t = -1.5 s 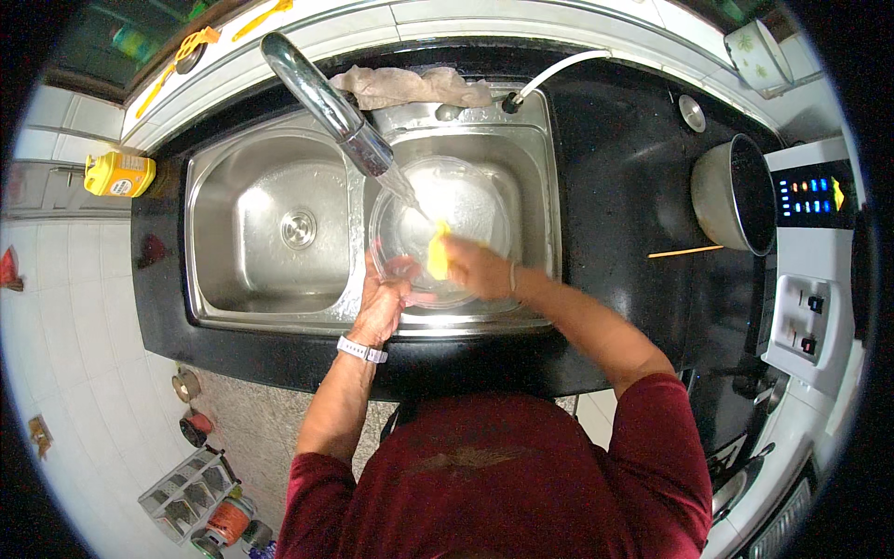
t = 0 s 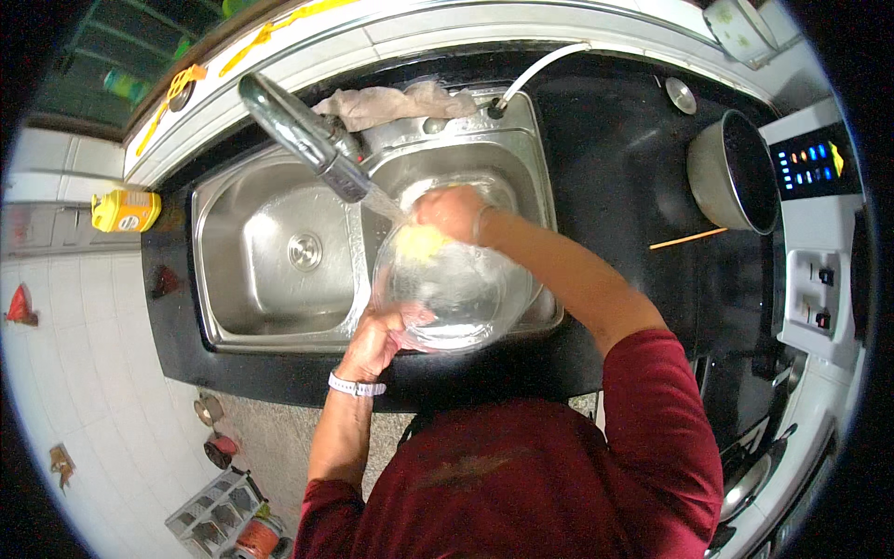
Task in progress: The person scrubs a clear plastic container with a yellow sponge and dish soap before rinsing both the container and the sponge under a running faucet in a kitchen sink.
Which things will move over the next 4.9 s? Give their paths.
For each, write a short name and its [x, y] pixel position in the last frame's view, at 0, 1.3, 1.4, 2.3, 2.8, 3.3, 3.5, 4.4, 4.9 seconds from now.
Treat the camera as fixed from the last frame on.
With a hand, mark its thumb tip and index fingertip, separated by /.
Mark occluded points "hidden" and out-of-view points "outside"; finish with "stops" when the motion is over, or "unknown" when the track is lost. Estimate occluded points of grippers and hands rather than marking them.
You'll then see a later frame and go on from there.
clear round plastic container: [450, 273] [450, 246] [451, 243] [448, 241] [460, 246] [443, 250] [447, 252] [435, 256] [439, 253]
yellow sponge cloth: [420, 242] [487, 226] [489, 214] [465, 174] [407, 262] [460, 280] [444, 241] [450, 251] [402, 235]
left hand: [401, 328]/[385, 271] [432, 249]/[446, 204] [411, 253]/[411, 207] [411, 286]/[394, 254] [437, 306]/[426, 272] [419, 303]/[401, 269] [420, 307]/[406, 275] [410, 320]/[390, 282] [414, 321]/[396, 279]
right hand: [432, 226]/[433, 219] [510, 234]/[499, 195] [508, 225]/[499, 189] [474, 172]/[477, 158] [409, 258]/[405, 252] [462, 273]/[458, 265] [458, 258]/[456, 249] [413, 186]/[426, 178] [417, 261]/[405, 243]

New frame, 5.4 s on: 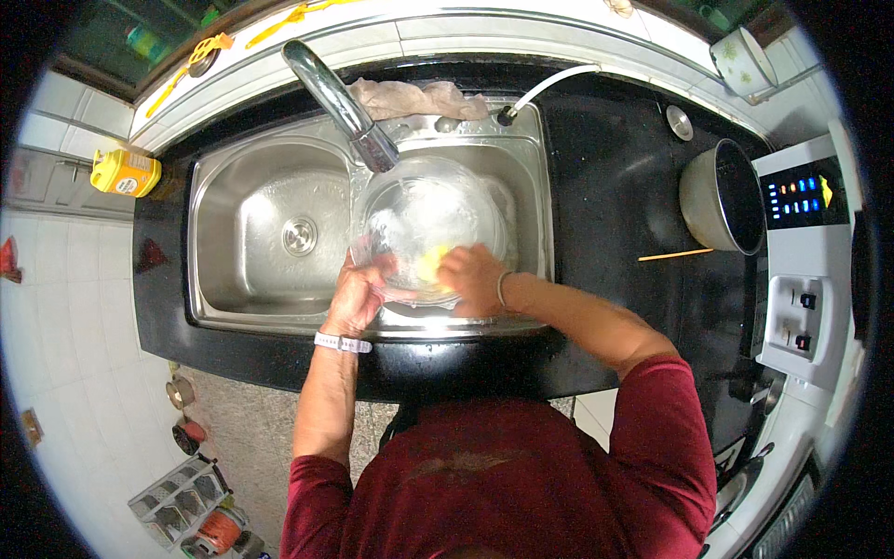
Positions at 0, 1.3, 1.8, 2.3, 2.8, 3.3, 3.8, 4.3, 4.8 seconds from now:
clear round plastic container: [430, 231] [449, 219] [348, 230] [304, 233] [306, 218] [319, 232] [310, 229] stops
yellow sponge cloth: [436, 264] [451, 265] [481, 260] [492, 260] [492, 257] [497, 256] [457, 281] [454, 275] [488, 248]
left hand: [388, 282]/[377, 236] [428, 276]/[397, 235] [343, 302]/[299, 259] [296, 305]/[270, 266] [293, 282]/[264, 254] [297, 254]/[292, 250] [295, 249]/[291, 239] [434, 264]/[418, 261] [432, 281]/[423, 275]
right hand: [451, 292]/[445, 276] [461, 283]/[456, 277] [490, 267]/[481, 256] [499, 254]/[496, 246] [501, 255]/[501, 244] [500, 253]/[500, 245] [464, 302]/[461, 288] [463, 281]/[455, 268] [495, 276]/[493, 271]

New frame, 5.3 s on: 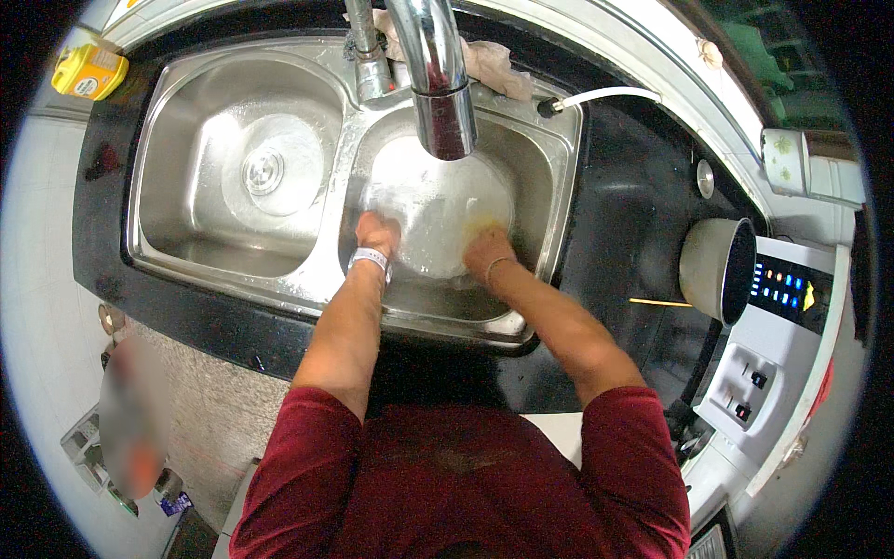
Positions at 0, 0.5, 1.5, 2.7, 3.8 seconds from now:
yellow sponge cloth: [482, 229] [477, 233] [469, 245] [480, 232] [463, 192]
left hand: [390, 228]/[384, 228] [388, 239]/[383, 238] [386, 226]/[381, 223] [399, 248]/[380, 227] [394, 246]/[382, 222]
right hand: [476, 262]/[477, 259] [473, 264]/[472, 263] [466, 269]/[463, 269] [462, 270]/[461, 261] [463, 213]/[462, 207]

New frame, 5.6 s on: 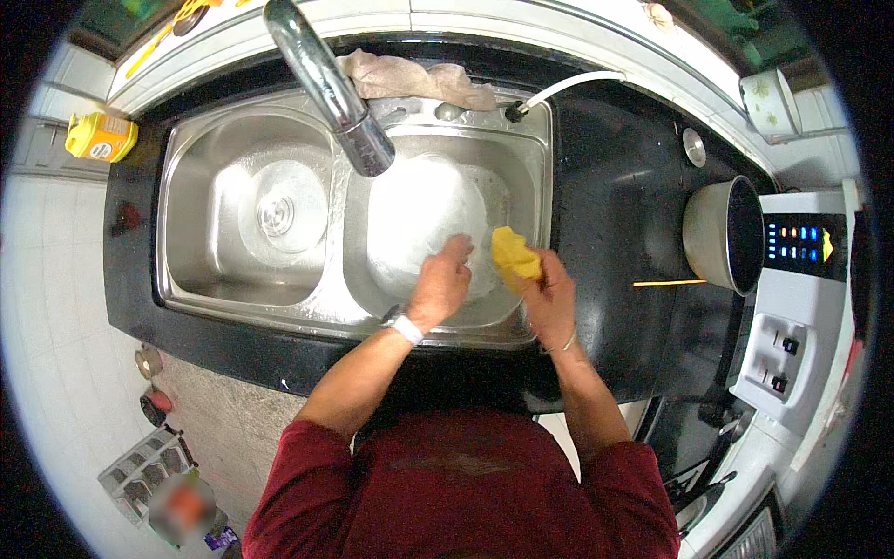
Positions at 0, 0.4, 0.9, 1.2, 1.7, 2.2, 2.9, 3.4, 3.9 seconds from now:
yellow sponge cloth: [514, 256] [433, 201] [421, 208] [390, 237] [370, 224] [480, 200] [378, 248] [349, 237] [362, 237]
clear flat plastic lid: [454, 252] [442, 248] [433, 249] [396, 253] [381, 242] [388, 238] [387, 257] [374, 232] [380, 236]
left hand: [467, 268]/[468, 243] [431, 301]/[444, 265] [429, 298]/[440, 262] [410, 284]/[411, 258] [393, 275]/[391, 251] [388, 278]/[386, 251] [405, 278]/[405, 256] [384, 283]/[378, 251] [396, 291]/[394, 254]
right hand: [514, 275]/[516, 255] [434, 206]/[436, 197] [418, 205]/[421, 202] [395, 256]/[390, 236] [364, 255]/[371, 221] [473, 212]/[478, 194] [389, 272]/[386, 244] [355, 271]/[355, 241] [376, 263]/[369, 228]

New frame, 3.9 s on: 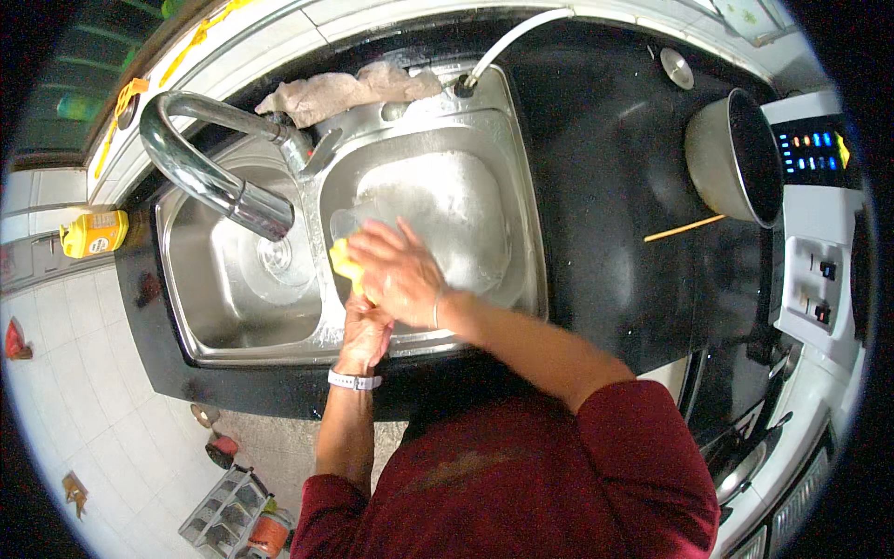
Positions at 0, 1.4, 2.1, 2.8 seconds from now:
yellow sponge cloth: [346, 261] [349, 254] [428, 221] [367, 220]
left hand: [396, 304]/[385, 268] [383, 274]/[373, 250] [339, 301]/[345, 289] [352, 297]/[356, 291]
right hand: [367, 283]/[351, 252] [369, 271]/[351, 249] [435, 233]/[426, 215] [374, 243]/[381, 213]

